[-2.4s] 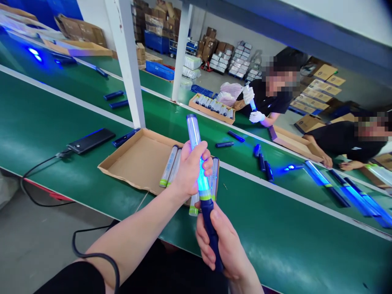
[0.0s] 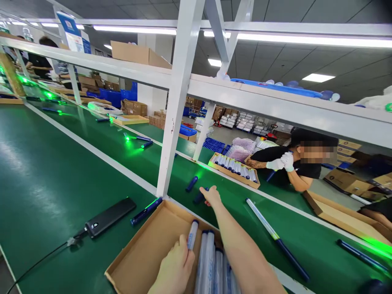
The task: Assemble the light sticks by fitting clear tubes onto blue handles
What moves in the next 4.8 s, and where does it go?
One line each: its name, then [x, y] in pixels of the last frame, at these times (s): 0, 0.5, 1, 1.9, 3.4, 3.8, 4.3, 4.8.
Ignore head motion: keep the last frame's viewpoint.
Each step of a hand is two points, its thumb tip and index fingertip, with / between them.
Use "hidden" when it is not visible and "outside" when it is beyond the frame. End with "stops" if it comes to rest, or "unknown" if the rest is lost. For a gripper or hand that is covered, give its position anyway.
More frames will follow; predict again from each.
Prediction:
clear tube with green band: [191, 241] [196, 229] outside outside outside outside [249, 289] [230, 255]
blue handle: [201, 196] outside hidden hidden hidden outside outside outside
left hand: [187, 252]/[191, 249] [197, 209]/[197, 211] [238, 236]/[237, 248] [259, 255]/[244, 254] [215, 242]/[227, 262] [220, 248]/[238, 258] [216, 233]/[234, 240] [213, 228]/[223, 229]
right hand: [203, 189]/[206, 191] [240, 270]/[232, 246] outside outside outside unknown

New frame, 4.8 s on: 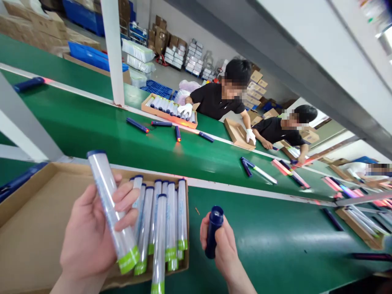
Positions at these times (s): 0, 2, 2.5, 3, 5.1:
clear tube with green band: [113, 211] [132, 213] [133, 216] [141, 221] [259, 274]
blue handle: [214, 232] [225, 196] stops
blue handle: [178, 132] hidden outside outside hidden
left hand: [109, 185]/[117, 182] [126, 187]/[132, 187] [127, 186]/[136, 194] [141, 197]/[139, 200] outside/[260, 273]

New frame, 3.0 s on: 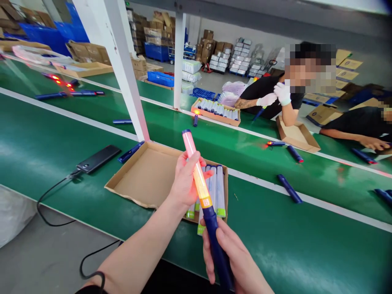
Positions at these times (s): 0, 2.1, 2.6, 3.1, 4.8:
clear tube with green band: [197, 168] [296, 239] [229, 138] [243, 136] [243, 136]
blue handle: [217, 245] hidden [239, 183] [246, 150] [246, 150]
left hand: [200, 150]/[196, 156] [331, 274]/[298, 240] [223, 159]/[204, 152] unknown

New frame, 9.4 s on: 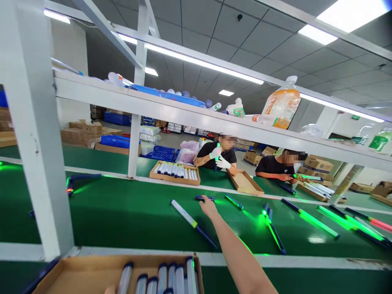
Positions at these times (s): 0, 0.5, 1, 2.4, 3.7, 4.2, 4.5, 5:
clear tube with green band: hidden hidden hidden hidden hidden hidden [167, 216] [220, 252]
blue handle: [205, 198] [222, 206] hidden hidden hidden outside [190, 245] [194, 258]
blue handle: hidden hidden hidden hidden [70, 254] [70, 254] [70, 254] [110, 231]
right hand: [197, 203]/[200, 201] [209, 196]/[211, 196] unknown

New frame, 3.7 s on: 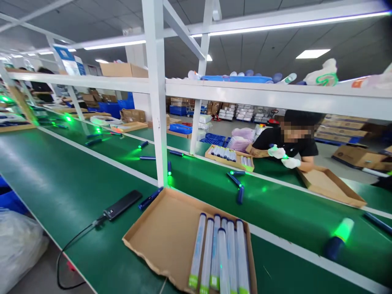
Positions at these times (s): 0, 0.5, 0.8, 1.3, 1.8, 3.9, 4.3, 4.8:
clear tube with green band: hidden [247, 226] [233, 168] [280, 195] stops
blue handle: hidden [271, 285] [244, 204] [251, 204] [270, 205] stops
clear tube with green band: [198, 249] [198, 249] [198, 249] [193, 218] [188, 205] [234, 223] [301, 218] [301, 218]
blue handle: [169, 167] [169, 167] [169, 167] [188, 170] [200, 229] [262, 277] [338, 250] [338, 250]
clear tube with green band: hidden hidden hidden hidden hidden hidden [216, 248] [197, 217]
blue handle: hidden hidden hidden hidden hidden [237, 187] [237, 187] [248, 185]
clear tube with green band: [207, 255] [207, 255] [207, 255] [207, 255] [207, 255] [207, 255] [204, 256] [197, 244]
left hand: [265, 219]/[258, 207] [238, 210]/[248, 214] [205, 229]/[203, 215] [185, 235]/[191, 222] [193, 193]/[194, 196] [225, 209]/[227, 210] [209, 238]/[210, 228] [201, 193]/[200, 198]

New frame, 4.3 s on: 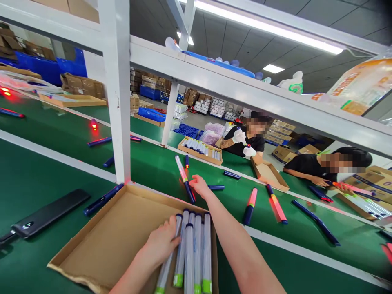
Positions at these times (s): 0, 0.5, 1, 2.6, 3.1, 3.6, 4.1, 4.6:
clear tube with green band: [181, 247] [164, 221] [189, 222] [209, 247] [223, 245] [232, 243] [258, 201] [258, 201]
blue handle: [216, 188] [222, 187] outside outside outside outside [279, 226] [279, 226]
clear tube with green band: [168, 257] [161, 250] [108, 233] stops
clear tube with green band: [189, 260] [189, 260] [189, 260] [189, 260] [189, 260] [189, 260] [169, 247] [182, 215]
blue handle: hidden hidden hidden hidden [213, 202] [213, 202] [232, 197] outside
left hand: [175, 239]/[177, 227] [170, 193]/[168, 198] [182, 189]/[185, 199] [209, 217]/[213, 221] outside unknown
right hand: [187, 180]/[189, 177] [216, 189]/[215, 186] outside outside/[225, 286] unknown

